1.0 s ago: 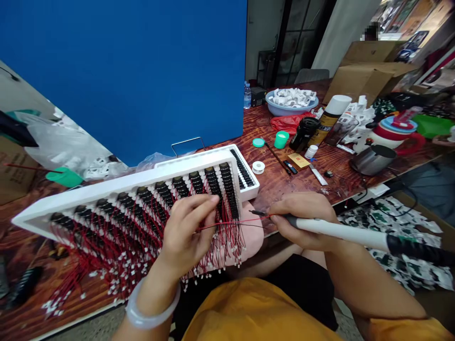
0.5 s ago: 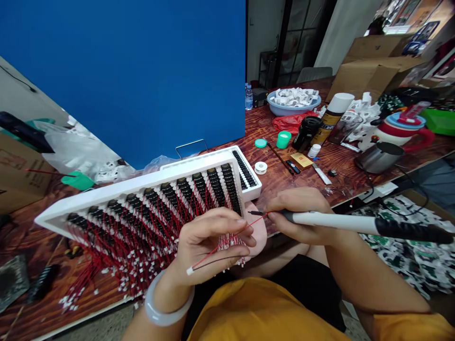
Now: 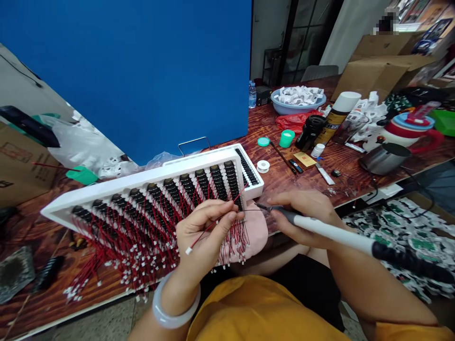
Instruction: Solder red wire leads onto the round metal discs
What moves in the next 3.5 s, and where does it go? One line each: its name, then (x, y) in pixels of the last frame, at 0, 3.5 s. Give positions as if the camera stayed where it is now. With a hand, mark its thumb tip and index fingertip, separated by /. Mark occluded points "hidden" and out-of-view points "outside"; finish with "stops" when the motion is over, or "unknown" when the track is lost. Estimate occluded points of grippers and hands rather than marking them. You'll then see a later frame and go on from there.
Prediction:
soldering iron with white and grey handle: (334, 233) (280, 179)
red and black wire lead with white plug: (217, 218) (230, 209)
left hand: (233, 218)/(234, 209) (230, 190)/(233, 189)
right hand: (276, 211)/(272, 207) (257, 185)/(265, 194)

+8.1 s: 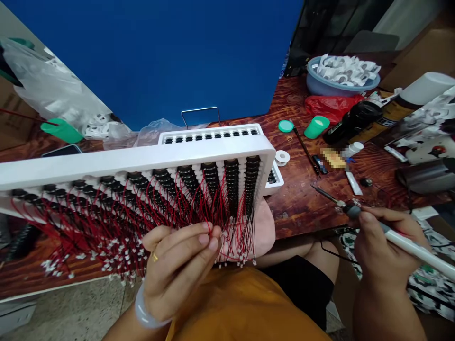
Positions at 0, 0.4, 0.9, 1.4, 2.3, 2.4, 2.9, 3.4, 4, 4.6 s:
soldering iron with white and grey handle: (395, 237) (416, 230) (364, 210) (326, 196) (326, 190) (326, 190) (321, 191) (311, 189) (324, 200) (346, 210)
red and black wire lead with white plug: hidden (248, 234) (242, 233) (241, 231) (236, 230) (235, 230) (234, 229) (234, 229) (233, 229) (236, 232)
right hand: (359, 213)/(368, 212) (379, 216)/(393, 211) (331, 186)/(353, 210) (291, 178)/(307, 198) (296, 169)/(306, 186) (294, 168)/(309, 186) (287, 171)/(302, 186) (277, 168)/(291, 187) (292, 179)/(305, 197) (308, 187)/(322, 203)

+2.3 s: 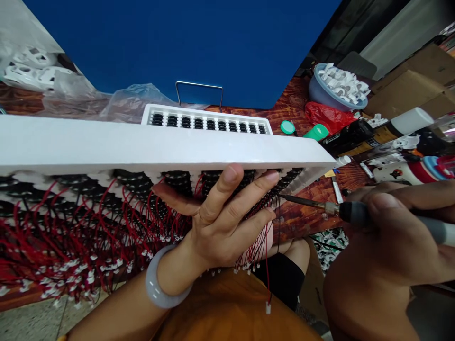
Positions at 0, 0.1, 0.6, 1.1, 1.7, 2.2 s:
soldering iron with white and grey handle: (423, 228) (421, 227) (412, 227) (407, 225) (429, 243) (450, 256)
left hand: (261, 218)/(270, 211) (260, 217)/(270, 213) (259, 214)/(268, 211) (271, 228)/(269, 213) (263, 219)/(271, 212) (256, 214)/(270, 211)
right hand: (373, 193)/(373, 213) (369, 191)/(376, 212) (354, 191)/(366, 211) (348, 188)/(353, 211) (364, 204)/(383, 229) (378, 215)/(400, 238)

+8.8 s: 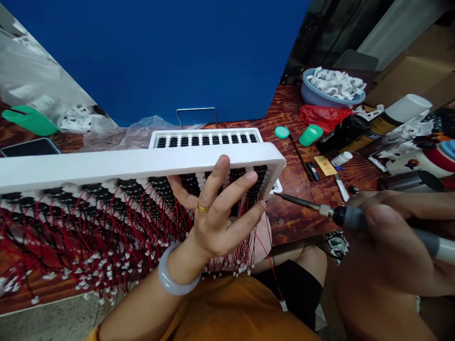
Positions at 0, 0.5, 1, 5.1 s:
soldering iron with white and grey handle: (419, 240) (395, 234) (373, 229) outside
left hand: (255, 207)/(264, 207) (254, 204)/(263, 209) (257, 206)/(270, 204) (235, 217)/(253, 215)

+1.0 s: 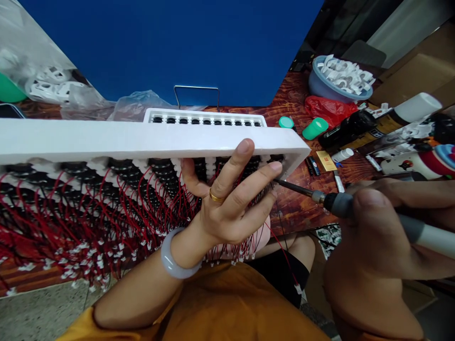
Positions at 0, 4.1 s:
soldering iron with white and grey handle: (412, 230) outside
left hand: (266, 198)/(285, 196) (245, 209)/(266, 208)
right hand: (349, 184)/(347, 204) (429, 230)/(419, 245)

